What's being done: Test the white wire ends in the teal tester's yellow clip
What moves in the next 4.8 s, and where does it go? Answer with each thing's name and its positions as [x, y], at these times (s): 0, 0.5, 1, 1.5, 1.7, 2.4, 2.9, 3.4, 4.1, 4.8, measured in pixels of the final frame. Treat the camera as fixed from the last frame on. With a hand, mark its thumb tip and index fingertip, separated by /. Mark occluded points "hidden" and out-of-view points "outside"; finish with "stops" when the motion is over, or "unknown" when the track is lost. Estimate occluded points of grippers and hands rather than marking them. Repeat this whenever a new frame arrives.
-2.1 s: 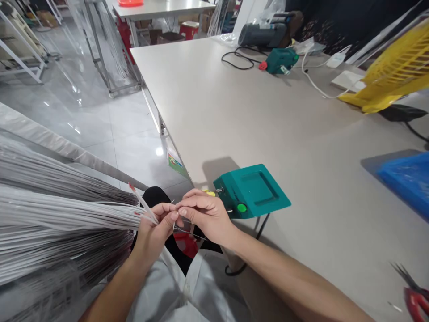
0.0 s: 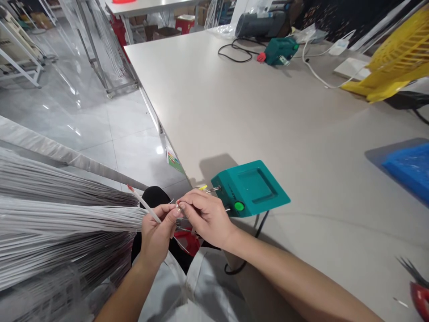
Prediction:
short white wire with red tip: [158, 219] [155, 223] [157, 222] [157, 221] [154, 224] [149, 224] [154, 227] [150, 226] [151, 229] [151, 225]
left hand: [178, 209]/[180, 210] [182, 217]/[182, 217] [177, 218]/[177, 225] [177, 214]/[179, 218] [176, 213]/[178, 213] [168, 207]/[170, 207] [178, 214]/[180, 214] [170, 211]/[171, 211] [171, 215]/[172, 212] [173, 211]/[173, 212]
right hand: [183, 205]/[176, 209] [185, 213]/[175, 211] [178, 218]/[176, 222] [178, 206]/[176, 214] [178, 206]/[176, 214] [189, 202]/[180, 200] [182, 212]/[177, 209] [187, 204]/[178, 199] [184, 211]/[181, 215] [185, 210]/[184, 211]

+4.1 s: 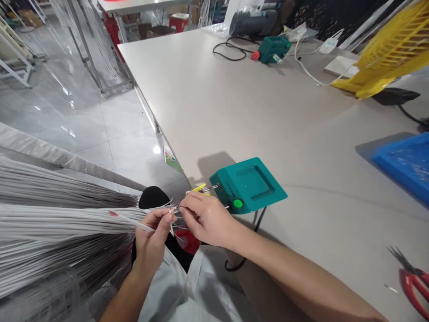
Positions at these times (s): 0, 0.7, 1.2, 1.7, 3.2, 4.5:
short white wire with red tip: [151, 230] [151, 226] [161, 213] [168, 209] [156, 230] [162, 229]
left hand: [171, 215]/[172, 212] [173, 211]/[172, 212] [180, 200]/[177, 187] [188, 198]/[182, 186] [176, 218]/[176, 194] [186, 217]/[182, 204]
right hand: [184, 210]/[181, 215] [185, 209]/[184, 210] [210, 189]/[204, 187] [209, 187]/[208, 189] [177, 220]/[173, 214] [183, 214]/[181, 215]

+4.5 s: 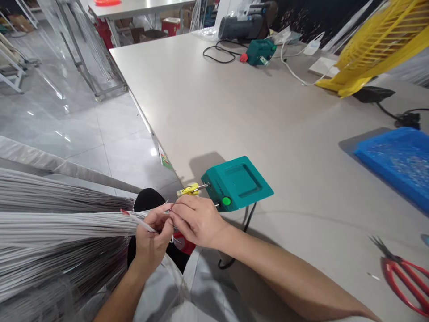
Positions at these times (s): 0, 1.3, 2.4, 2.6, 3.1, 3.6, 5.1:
short white wire with red tip: [153, 231] [155, 213] [158, 213] [149, 216] [149, 229] [153, 234] [161, 224]
left hand: [176, 217]/[173, 205] [174, 201]/[172, 187] [176, 202]/[171, 189] [167, 203]/[163, 198] [172, 218]/[174, 224] [175, 225]/[175, 222] [171, 212]/[172, 211]
right hand: [174, 215]/[172, 216] [198, 188]/[191, 182] [191, 199]/[188, 181] [184, 204]/[183, 182] [170, 218]/[166, 218] [192, 203]/[186, 209] [178, 208]/[171, 208]

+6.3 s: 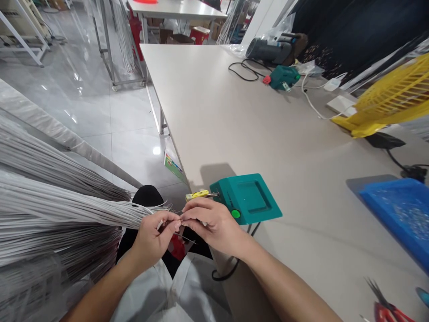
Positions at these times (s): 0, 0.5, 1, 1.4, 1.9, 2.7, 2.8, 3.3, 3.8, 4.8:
short white wire with red tip: [168, 227] [162, 226] [166, 230] [158, 227] [162, 230] [170, 215] [170, 215] [171, 213] [164, 214] [170, 233]
left hand: [178, 222]/[181, 225] [181, 216]/[183, 222] [181, 217]/[182, 223] [176, 211]/[177, 213] [179, 216]/[180, 220] [185, 202]/[182, 189] [186, 203]/[181, 190] [188, 201]/[182, 189] [179, 202]/[175, 189] [178, 223]/[177, 223]
right hand: [187, 218]/[181, 222] [182, 213]/[180, 217] [188, 218]/[181, 213] [190, 211]/[184, 206] [187, 218]/[184, 215] [208, 194]/[205, 196] [208, 194]/[206, 195] [209, 194]/[205, 193] [197, 205]/[197, 178] [185, 227]/[181, 231]

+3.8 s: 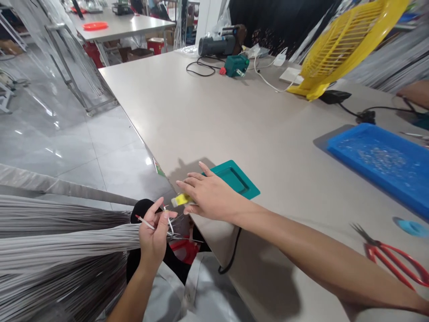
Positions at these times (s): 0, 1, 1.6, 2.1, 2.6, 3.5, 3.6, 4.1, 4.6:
short white wire with red tip: [156, 228] [160, 247] [168, 229] [159, 234] [164, 228] [166, 237] [165, 235] [169, 228] [167, 228]
left hand: [167, 212]/[161, 200] [169, 233]/[170, 232] [164, 224]/[163, 209] [168, 223]/[169, 220] [165, 222]/[169, 228] [165, 230]/[167, 238] [165, 229]/[169, 235] [168, 225]/[170, 234] [167, 227]/[171, 226]
right hand: [184, 209]/[178, 183] [166, 237]/[167, 242] [169, 221]/[172, 232] [171, 217]/[169, 219] [171, 219]/[172, 231] [167, 230]/[167, 233] [166, 229]/[167, 231] [171, 218]/[170, 227] [175, 221]/[172, 226]

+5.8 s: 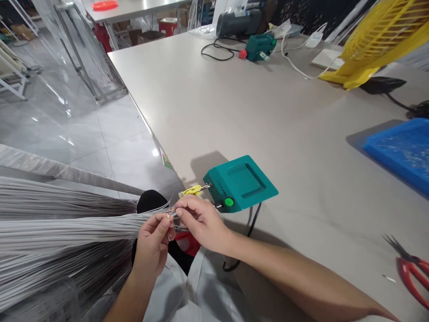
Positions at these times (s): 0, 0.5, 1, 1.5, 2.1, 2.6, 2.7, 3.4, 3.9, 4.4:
right hand: [180, 208]/[175, 215] [178, 211]/[177, 218] [178, 211]/[180, 219] [181, 208]/[176, 203] [182, 212]/[183, 218] [178, 212]/[178, 220] [178, 212]/[178, 220] [177, 212]/[177, 220] [176, 220]/[168, 216] [170, 220]/[168, 219]

